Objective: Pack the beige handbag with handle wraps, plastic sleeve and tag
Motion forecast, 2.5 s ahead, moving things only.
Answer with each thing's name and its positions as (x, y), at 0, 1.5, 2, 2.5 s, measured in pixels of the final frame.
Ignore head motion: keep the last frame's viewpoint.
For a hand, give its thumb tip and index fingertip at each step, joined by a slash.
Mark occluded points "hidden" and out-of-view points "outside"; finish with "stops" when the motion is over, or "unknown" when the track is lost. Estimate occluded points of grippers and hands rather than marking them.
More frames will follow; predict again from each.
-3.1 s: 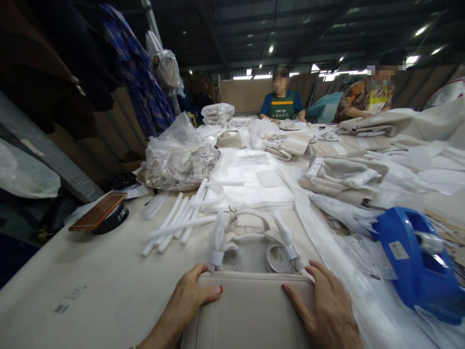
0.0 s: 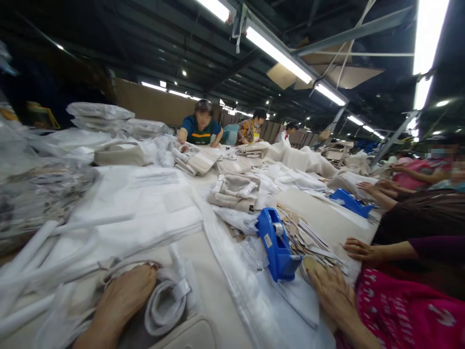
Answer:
right hand: (320, 278)/(313, 270) (209, 278)/(201, 272) (221, 329)/(207, 316) (205, 274)/(195, 263)

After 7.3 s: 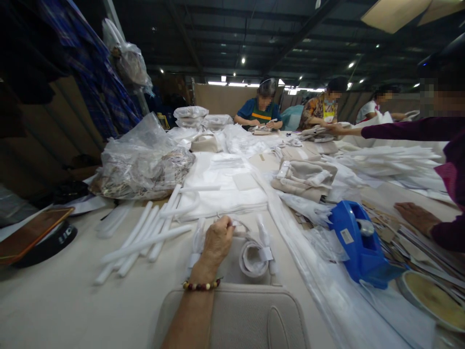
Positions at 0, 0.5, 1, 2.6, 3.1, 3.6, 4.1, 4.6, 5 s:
translucent plastic sleeve strip: (227, 221) (221, 216) (221, 217) (216, 209) (219, 211) (218, 216) (219, 284) (233, 279) (228, 277)
left hand: (231, 227)/(232, 230) (226, 217)/(225, 222) (225, 215)/(222, 220) (221, 213)/(220, 222) (223, 218)/(220, 226) (224, 217)/(224, 222) (221, 232)/(223, 239) (222, 268)/(235, 271) (222, 264)/(230, 267)

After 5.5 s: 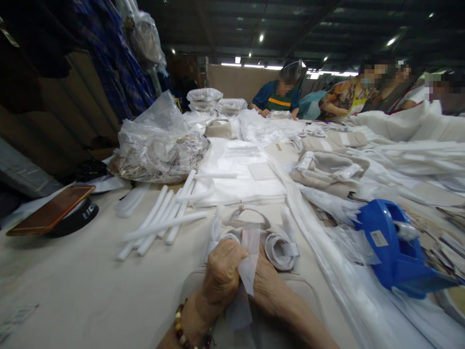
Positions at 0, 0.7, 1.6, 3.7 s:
translucent plastic sleeve strip: (247, 271) (250, 291) (253, 303) (250, 310)
left hand: (239, 255)/(249, 261) (242, 301)/(253, 303) outside/(254, 343) outside
right hand: (237, 264)/(230, 275) outside/(246, 341) outside outside

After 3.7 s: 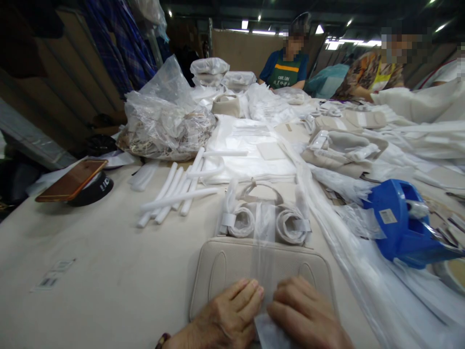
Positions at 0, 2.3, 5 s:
translucent plastic sleeve strip: (264, 269) (263, 286) hidden
left hand: (255, 320)/(263, 312) (257, 306)/(264, 270) unknown

